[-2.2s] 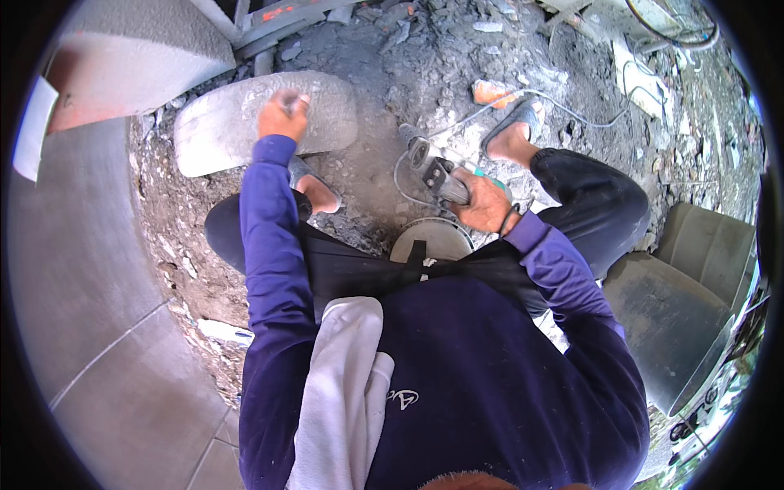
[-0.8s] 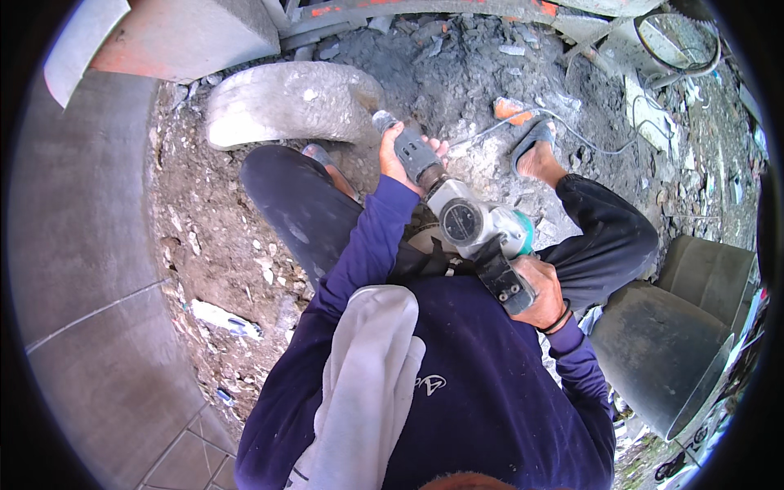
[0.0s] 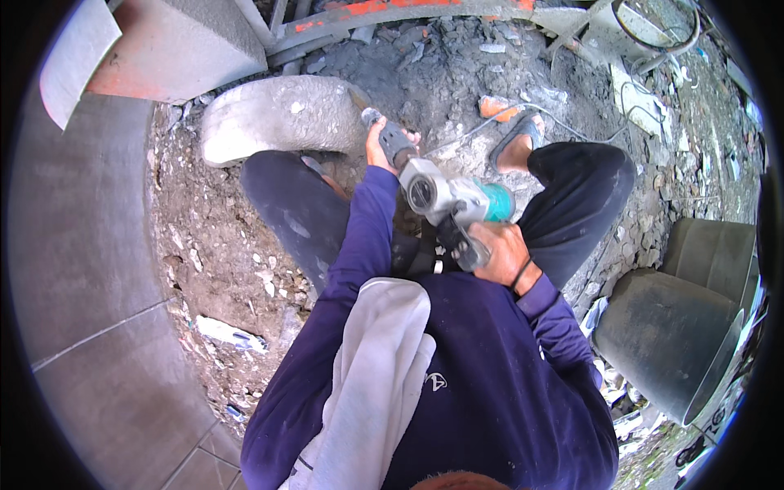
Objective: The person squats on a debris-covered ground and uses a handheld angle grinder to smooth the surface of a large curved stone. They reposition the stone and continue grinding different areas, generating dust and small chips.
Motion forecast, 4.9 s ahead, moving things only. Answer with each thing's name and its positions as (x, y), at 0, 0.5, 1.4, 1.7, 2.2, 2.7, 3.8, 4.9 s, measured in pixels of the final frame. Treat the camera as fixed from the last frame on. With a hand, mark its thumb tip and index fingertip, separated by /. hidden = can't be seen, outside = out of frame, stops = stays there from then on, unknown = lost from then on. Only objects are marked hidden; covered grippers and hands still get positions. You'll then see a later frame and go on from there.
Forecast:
grey and teal corded demolition hammer: (439, 196) (454, 211) (438, 208) (434, 207) (426, 192) (448, 188) (448, 213) (433, 200)
left hand: (376, 118)/(398, 130) (382, 128)/(403, 138) (362, 126)/(388, 136) (362, 125)/(387, 136) (364, 118)/(385, 126) (398, 116)/(408, 125) (393, 145)/(401, 149) (389, 131)/(400, 140)
right hand: (473, 257)/(474, 238) (495, 271)/(503, 262) (473, 273)/(474, 255) (470, 271)/(467, 250) (464, 264)/(455, 237) (481, 244)/(483, 228) (484, 268)/(484, 253) (459, 258)/(456, 235)

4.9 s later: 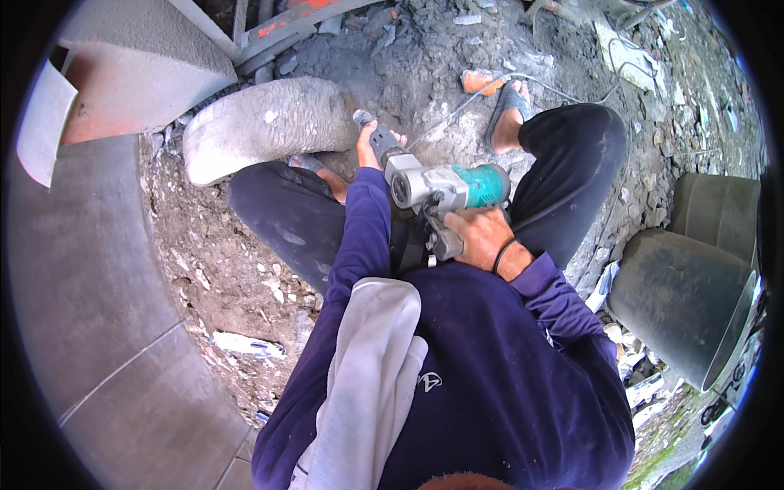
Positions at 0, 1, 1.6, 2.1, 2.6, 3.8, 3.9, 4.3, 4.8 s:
grey and teal corded demolition hammer: (425, 187) (438, 195) (429, 180) (434, 189) (419, 172) (393, 138) (381, 143) (382, 134) (405, 120)
left hand: (371, 121)/(384, 128) (375, 131)/(386, 133) (376, 118)/(388, 126) (373, 130)/(384, 133) (369, 111)/(380, 119) (356, 133)/(377, 145) (348, 139)/(372, 146) (346, 134)/(346, 131) (440, 102)/(433, 102)
right hand: (458, 246)/(452, 223) (473, 246)/(473, 230) (470, 235)/(464, 213) (475, 247)/(473, 232) (458, 233)/(448, 208) (412, 160)/(415, 148) (401, 169)/(404, 156) (398, 159)/(404, 147) (425, 134)/(428, 126)

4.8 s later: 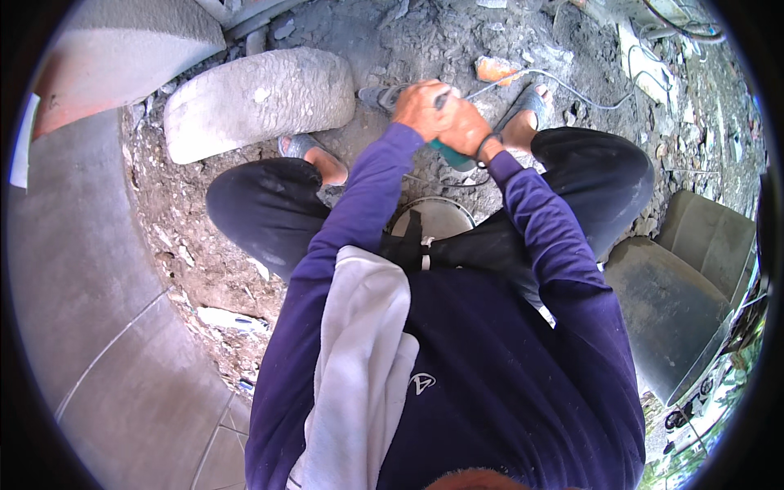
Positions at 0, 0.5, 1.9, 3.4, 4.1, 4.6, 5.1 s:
grey and teal corded demolition hammer: (414, 110) (419, 129) (438, 107) (439, 111) (459, 159) (445, 134) (429, 145)
left hand: (456, 98)/(447, 96) (470, 137)/(462, 133) (493, 124)/(475, 125) (456, 96)/(451, 82) (410, 96)/(421, 105) (408, 89)/(414, 99) (398, 91)/(408, 103)
right hand: (433, 127)/(436, 117) (446, 152)/(451, 139) (471, 150)/(476, 148) (444, 136)/(450, 136) (465, 200)/(470, 198) (461, 136)/(462, 140) (438, 163)/(440, 163)

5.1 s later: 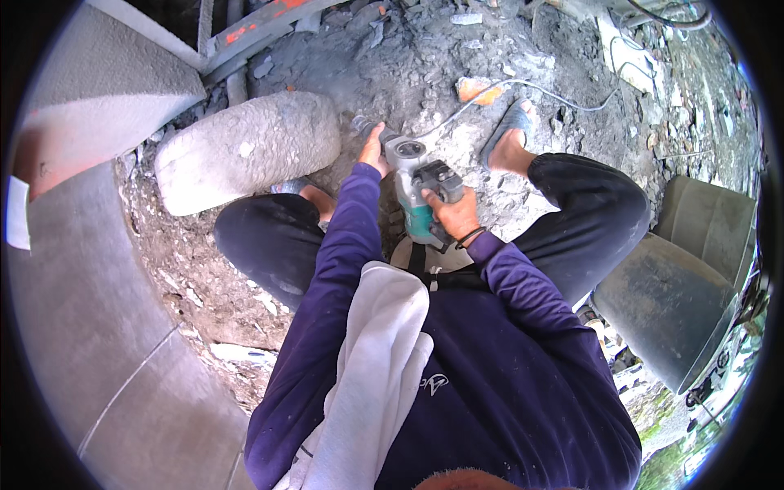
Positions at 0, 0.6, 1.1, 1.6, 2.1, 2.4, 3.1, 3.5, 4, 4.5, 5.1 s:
grey and teal corded demolition hammer: (416, 175) (411, 168) (423, 177) (405, 160) (379, 173) (373, 180) (388, 157) (398, 167) (404, 171) (404, 171) (394, 134)
left hand: (380, 121)/(393, 130) (376, 118)/(390, 123) (382, 123)/(393, 129) (372, 113)/(381, 118) (348, 126)/(362, 133) (339, 141)/(347, 146) (435, 183)/(432, 179) (449, 195)/(448, 189) (455, 199)/(454, 192) (452, 200)/(454, 192) (445, 146)/(442, 145)
right hand: (426, 196)/(428, 195) (419, 188)/(423, 191) (432, 210)/(432, 203) (413, 187)/(418, 187) (398, 220)/(401, 197) (394, 229)/(393, 204) (406, 197)/(417, 192) (423, 202)/(430, 197) (431, 206)/(439, 199) (428, 209)/(433, 200) (430, 163)/(435, 162)

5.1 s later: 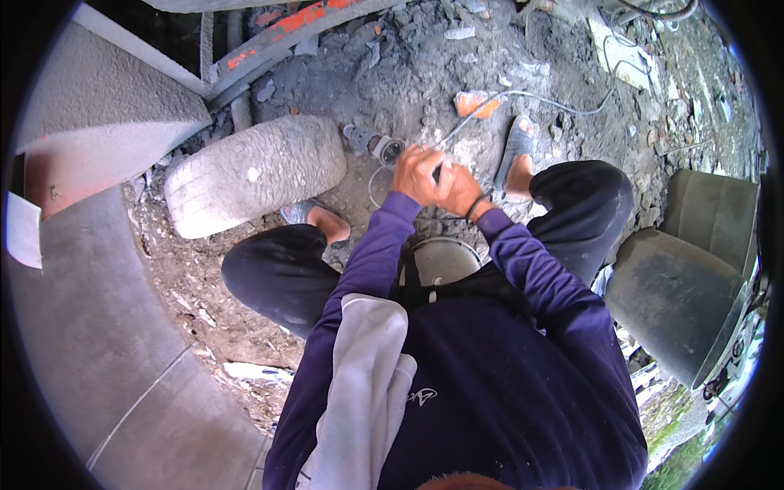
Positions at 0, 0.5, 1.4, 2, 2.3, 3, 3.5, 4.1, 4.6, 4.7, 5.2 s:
grey and teal corded demolition hammer: (396, 154) (410, 94) (409, 154) (434, 162) (418, 151) (452, 130) (457, 121) (405, 192) (421, 206) (417, 204) (400, 202)
left hand: (445, 164)/(442, 163) (422, 40)/(416, 50) (469, 160)/(459, 158) (522, 180)/(498, 180) (458, 146)/(447, 151) (508, 128)/(493, 128) (514, 108)/(502, 102) (418, 217)/(420, 202) (498, 228)/(484, 222) (480, 213)/(469, 208) (435, 218)/(430, 214)
right hand: (432, 180)/(437, 179) (424, 82)/(428, 74) (449, 182)/(452, 163) (504, 206)/(508, 187) (464, 164)/(472, 159) (496, 139)/(506, 133) (493, 140)/(488, 130) (413, 230)/(422, 218) (475, 243)/(477, 231) (460, 230)/(462, 221) (431, 230)/(437, 222)

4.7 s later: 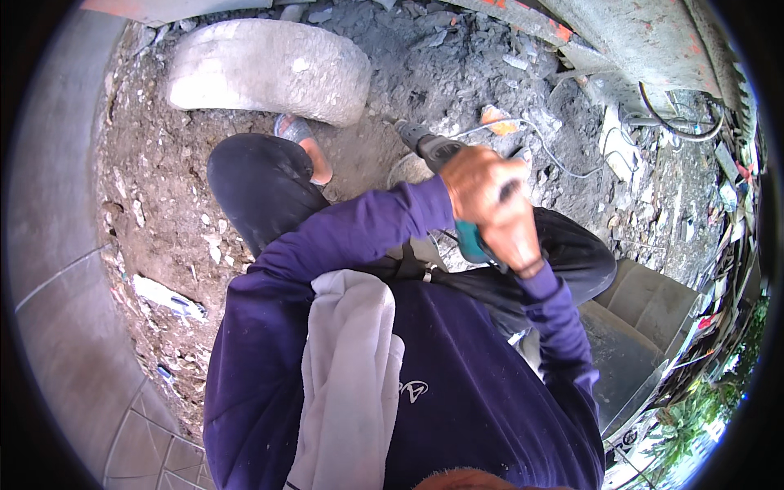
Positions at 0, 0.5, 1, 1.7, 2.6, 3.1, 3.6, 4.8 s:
grey and teal corded demolition hammer: (452, 162) (409, 164) (424, 163) (435, 114) (430, 181) (427, 181) (428, 184) (431, 169)
left hand: (512, 186)/(503, 180) (442, 189)/(439, 184) (468, 187)/(463, 180) (450, 57)/(445, 64) (476, 168)/(467, 166) (472, 187)/(465, 180) (479, 211)/(471, 204) (487, 155)/(476, 155)
right hand: (475, 201)/(479, 196) (421, 203)/(428, 200) (443, 196)/(444, 191) (433, 98)/(441, 100) (453, 193)/(457, 187) (452, 203)/(457, 197) (451, 222)/(449, 221) (455, 182)/(456, 172)

